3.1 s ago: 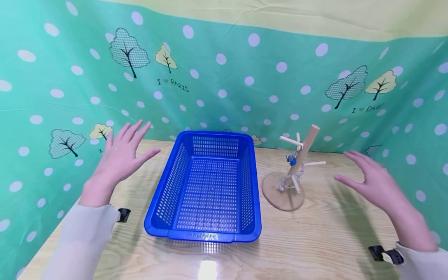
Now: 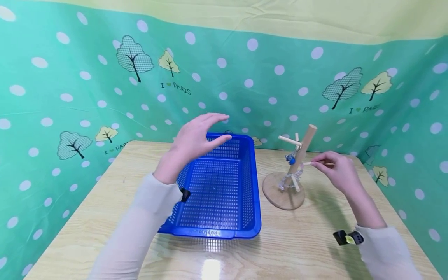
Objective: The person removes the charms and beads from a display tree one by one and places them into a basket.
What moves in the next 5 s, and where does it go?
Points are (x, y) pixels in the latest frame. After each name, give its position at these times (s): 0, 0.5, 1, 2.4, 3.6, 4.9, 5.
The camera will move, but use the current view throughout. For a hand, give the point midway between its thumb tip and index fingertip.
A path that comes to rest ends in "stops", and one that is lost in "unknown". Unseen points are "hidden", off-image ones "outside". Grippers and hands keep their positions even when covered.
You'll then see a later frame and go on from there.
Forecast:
key ring with blue charm: (291, 158) (291, 158) (291, 158) (292, 159) (288, 156) (278, 151) (277, 151)
left hand: (227, 127) (244, 133) (255, 141) (292, 148) (289, 142) (278, 137) (277, 137)

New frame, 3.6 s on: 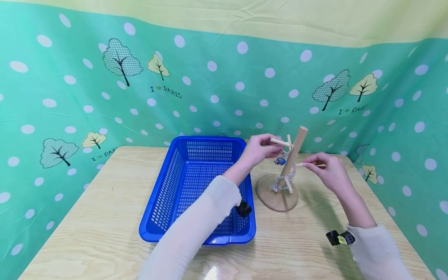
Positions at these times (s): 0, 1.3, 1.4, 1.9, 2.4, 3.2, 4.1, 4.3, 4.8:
key ring with blue charm: (281, 158) (270, 153) (269, 153) (267, 152) (261, 150) (249, 145) (235, 151) (232, 152) (228, 162)
left hand: (281, 144) (270, 139) (269, 140) (266, 138) (260, 136) (247, 132) (233, 138) (230, 141) (226, 152)

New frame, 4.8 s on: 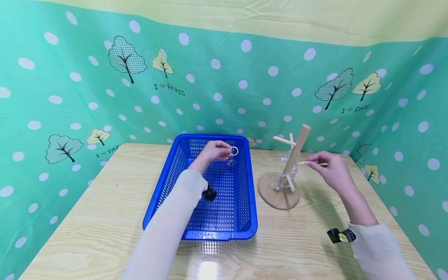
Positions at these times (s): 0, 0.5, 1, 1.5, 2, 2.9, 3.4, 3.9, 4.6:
key ring with blue charm: (231, 159) (229, 169) stops
left hand: (228, 150) (227, 161) (225, 160) (221, 162) (221, 160) (236, 142) (251, 142) (266, 150) (279, 165)

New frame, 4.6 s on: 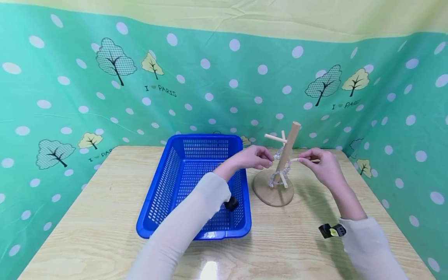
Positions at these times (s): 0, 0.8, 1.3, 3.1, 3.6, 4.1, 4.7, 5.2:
pale bead bracelet with charms: (275, 180) (275, 180) (277, 181) (274, 182) (276, 183) (278, 184) (275, 181) (266, 175)
left hand: (271, 163) (273, 172) (274, 174) (277, 178) (278, 179) (279, 180) (277, 174) (267, 166)

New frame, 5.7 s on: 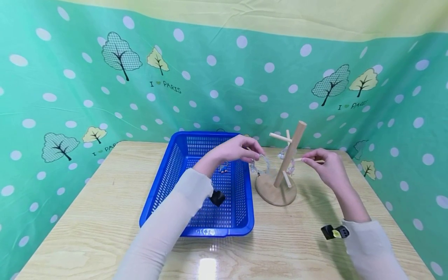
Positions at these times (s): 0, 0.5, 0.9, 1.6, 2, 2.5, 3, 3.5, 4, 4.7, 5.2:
pale bead bracelet with charms: (260, 165) (248, 157) (239, 154) (227, 157) (221, 161) (215, 166) (212, 166) stops
left hand: (259, 156) (246, 148) (237, 144) (223, 146) (217, 151) (212, 157) (207, 158) (206, 158) (205, 156) (211, 147) (220, 139)

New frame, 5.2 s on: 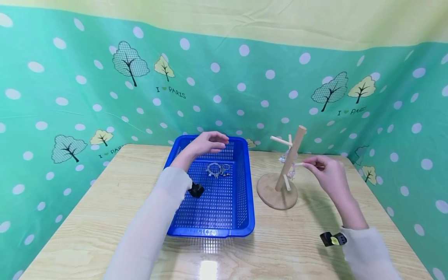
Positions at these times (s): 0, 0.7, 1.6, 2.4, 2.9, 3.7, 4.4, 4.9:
pale pink bead bracelet: (291, 172) (291, 172) (291, 172) (291, 172) (290, 175) (289, 178) (294, 181) (301, 185)
left hand: (223, 142) (241, 146) (268, 164) (283, 174) (285, 177) (287, 177) (292, 180) (298, 183)
right hand: (303, 164) (303, 173) (308, 149) stops

